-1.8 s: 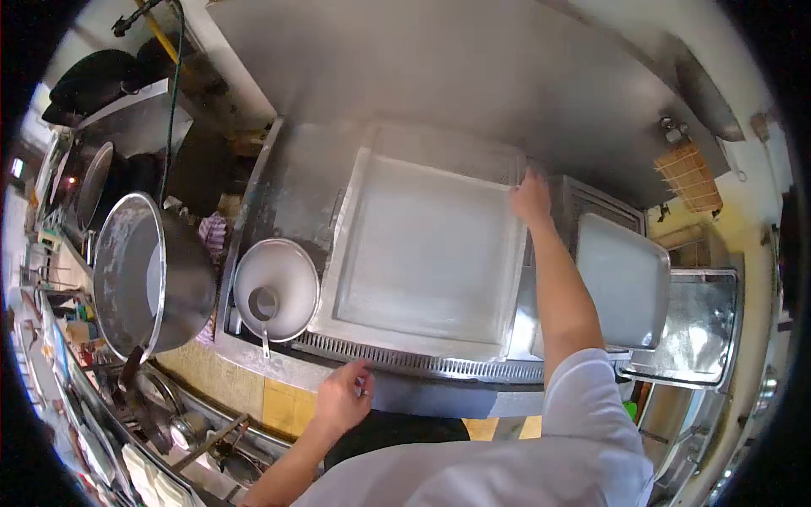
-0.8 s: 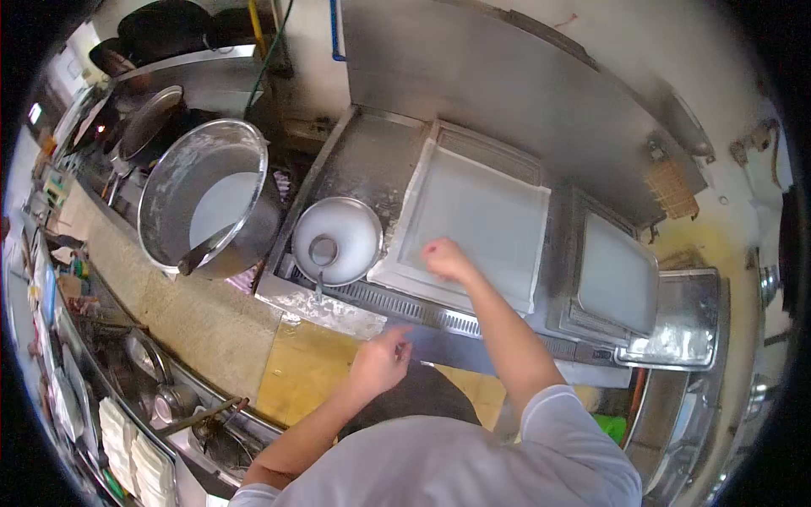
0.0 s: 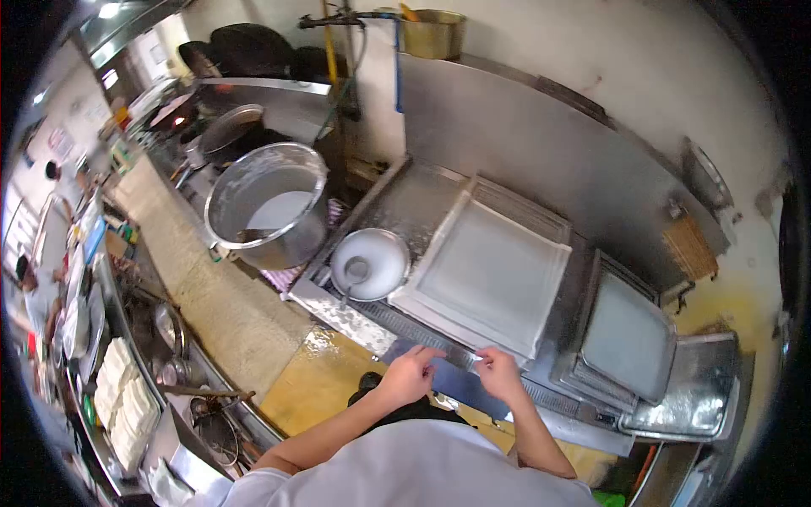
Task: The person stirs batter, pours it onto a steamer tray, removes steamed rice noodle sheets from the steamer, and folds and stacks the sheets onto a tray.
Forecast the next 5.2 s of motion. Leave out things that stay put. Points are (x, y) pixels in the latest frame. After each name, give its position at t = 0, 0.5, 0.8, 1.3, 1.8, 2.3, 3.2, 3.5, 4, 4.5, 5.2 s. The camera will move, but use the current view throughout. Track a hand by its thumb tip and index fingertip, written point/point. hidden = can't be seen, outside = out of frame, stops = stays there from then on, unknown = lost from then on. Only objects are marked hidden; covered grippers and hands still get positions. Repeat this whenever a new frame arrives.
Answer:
long metal ladle with wooden handle: (264, 233) (264, 233) (246, 222) (294, 213) (287, 231) (313, 217) (302, 219) (311, 226) (329, 227) (304, 191) (246, 220)
small metal measuring cup with handle: (356, 271) (356, 271) (356, 271) (356, 271) (356, 271) (356, 271) hidden hidden (359, 273) (366, 276) (291, 174)
left hand: (433, 370)/(439, 355) (268, 311)/(265, 296) (212, 278)/(210, 266) (228, 246)/(228, 238) (229, 246)/(229, 238) (232, 245)/(230, 238) (237, 243)/(234, 233) (302, 233)/(310, 220) (290, 190)/(288, 186) (266, 157)/(260, 151) (207, 182)/(201, 178)
right hand: (476, 365)/(477, 356) (278, 282)/(265, 251) (234, 226)/(225, 221) (280, 220)/(286, 220) (264, 235)/(270, 225) (277, 198)/(289, 202) (288, 248)/(293, 242) (299, 273)/(306, 242) (348, 286)/(360, 282) (351, 283)/(356, 288) (283, 174)/(286, 176)

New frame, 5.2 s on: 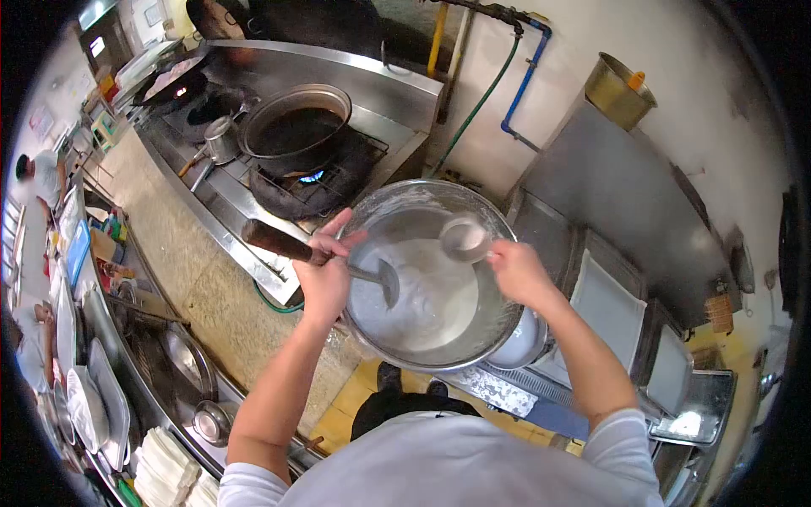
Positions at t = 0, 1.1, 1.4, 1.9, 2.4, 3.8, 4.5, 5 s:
long metal ladle with wooden handle: (340, 266) (341, 309) (494, 332) stops
small metal measuring cup with handle: (465, 238) (417, 267) (468, 269) (610, 327) (637, 346) (640, 329) (660, 339) (655, 362)
left hand: (342, 255)/(339, 253) (347, 309)/(323, 304) (396, 383)/(385, 385) (554, 393)/(555, 380) (598, 398)/(598, 388) (578, 385)/(578, 375) (609, 340)/(597, 316) (633, 323)/(625, 298)
right hand: (493, 260)/(493, 261) (442, 281)/(446, 285) (496, 288)/(502, 298) (619, 346)/(617, 353) (632, 361)/(630, 365) (630, 345)/(629, 343) (646, 369)/(653, 352) (644, 392)/(651, 375)

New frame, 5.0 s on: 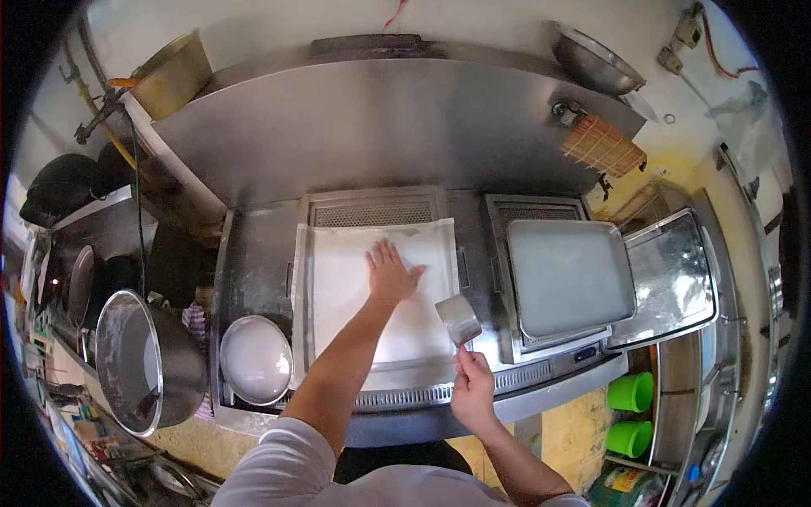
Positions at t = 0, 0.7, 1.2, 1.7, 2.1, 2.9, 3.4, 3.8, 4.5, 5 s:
small metal measuring cup with handle: (459, 321) (397, 315) (262, 366) (256, 379) stops
steel steamer lid: hidden hidden outside outside outside outside outside outside (363, 455) (446, 326)
white towel with blue patch: hidden hidden hidden outside outside outside outside outside (355, 484) (449, 317)
left hand: (420, 267)/(388, 243) (267, 351)/(256, 342) (254, 422)/(245, 410) (258, 468)/(247, 458) outside/(260, 506) outside outside outside outside (369, 466)/(361, 447)
right hand: (464, 374)/(458, 346) (415, 368)/(401, 343) (273, 397)/(265, 393) (269, 422)/(261, 402) (280, 505)/(261, 494) unknown

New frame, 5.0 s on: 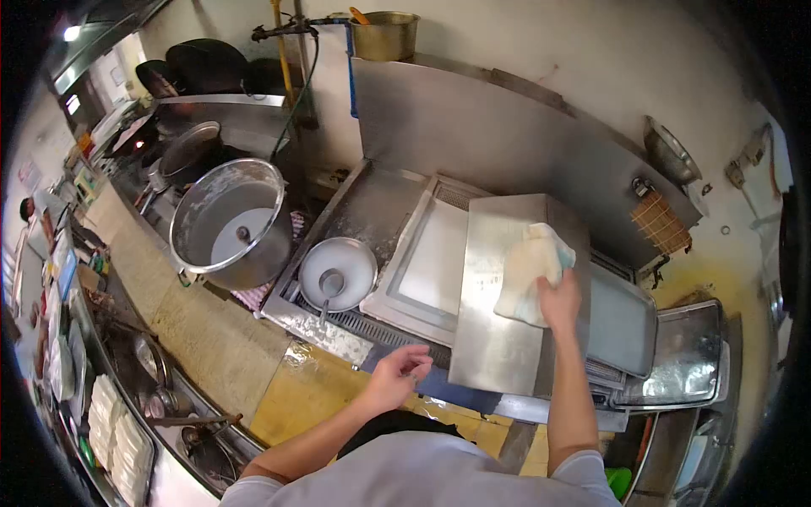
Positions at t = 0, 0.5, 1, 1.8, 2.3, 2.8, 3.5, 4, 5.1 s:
steel steamer lid: (520, 292) (469, 246) stops
white towel with blue patch: (532, 273) (483, 218) (471, 224) stops
thin white steaming cloth: outside outside outside outside outside outside outside outside (505, 484)
left hand: (426, 367)/(426, 350) (386, 303)/(389, 289) (385, 292)/(387, 279) (413, 341)/(410, 326) (392, 454)/(379, 444) outside outside outside outside
right hand: (543, 280)/(559, 275) (493, 217)/(509, 216) (478, 222)/(493, 223) (435, 342)/(441, 321) (398, 456)/(388, 438) outside outside outside (562, 494)/(558, 477)

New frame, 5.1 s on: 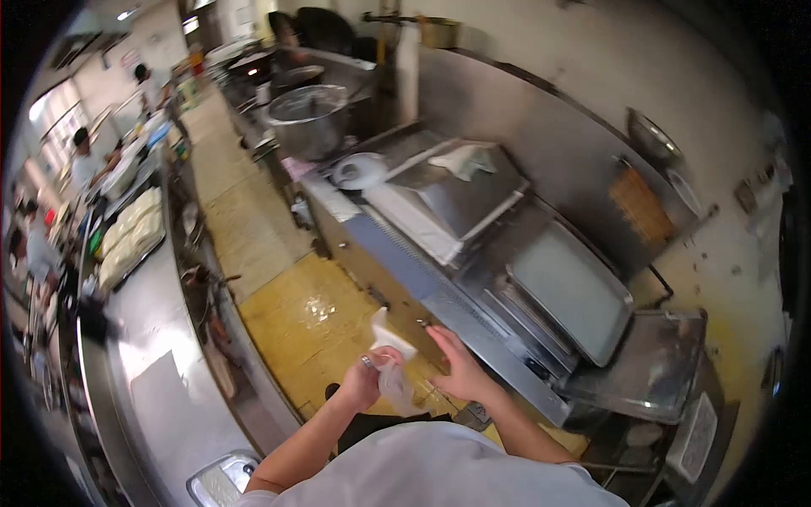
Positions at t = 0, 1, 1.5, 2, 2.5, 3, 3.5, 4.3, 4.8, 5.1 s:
thin white steaming cloth: (393, 361) (577, 268) (568, 282) (594, 268) (584, 265) (577, 266) (572, 262) (570, 274) (569, 277) (559, 293)
left hand: (383, 358)/(396, 362) (547, 242)/(547, 237) (528, 283)/(528, 279) (600, 216)/(612, 216) (596, 225)/(611, 224) (597, 209)/(612, 206) (587, 197)/(598, 190) (586, 223)/(598, 219) (585, 225)/(596, 221) (529, 214)/(524, 216)
right hand: (431, 375)/(430, 333) (612, 329)/(615, 320) (572, 323)/(576, 309) (587, 282)/(583, 282) (598, 279)/(594, 274) (587, 294)/(586, 288) (593, 308)/(592, 303) (593, 297)/(589, 294) (590, 297)/(587, 295) (622, 337)/(620, 337)

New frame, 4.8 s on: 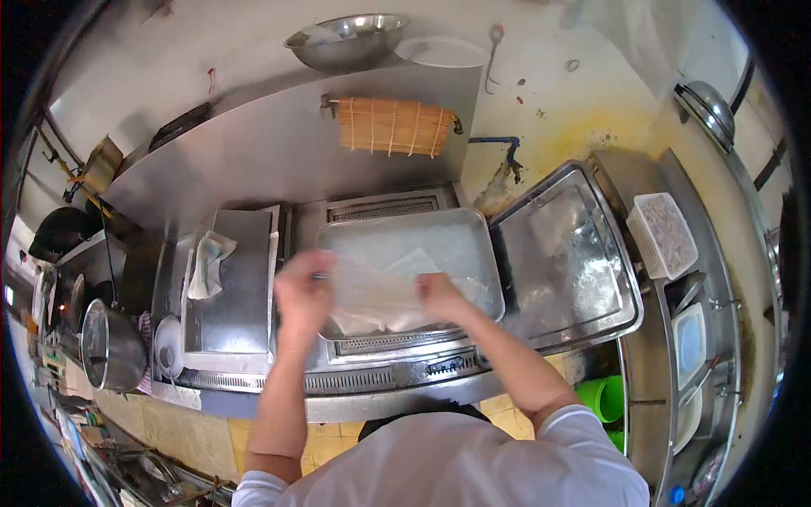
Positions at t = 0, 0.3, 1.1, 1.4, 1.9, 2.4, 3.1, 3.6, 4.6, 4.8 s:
thin white steaming cloth: (378, 297) (389, 303) (383, 300) (377, 289) (369, 317) (386, 316) (386, 312) (377, 306) (398, 286) (393, 294)
left hand: (320, 275)/(328, 258) (279, 286)/(279, 290) (411, 243)/(409, 236) (358, 234)/(361, 222) (365, 278)/(381, 264) (367, 316)/(358, 312) (303, 295)/(305, 288) (307, 272)/(309, 268) (402, 225)/(397, 224) (385, 217)/(395, 205)
right hand: (419, 293)/(415, 290) (496, 279)/(494, 277) (415, 245)/(408, 247) (401, 282)/(397, 283) (386, 289)/(377, 284) (448, 314)/(449, 311) (468, 303)/(468, 301) (444, 306)/(442, 306) (397, 233)/(387, 237) (387, 231)/(376, 236)

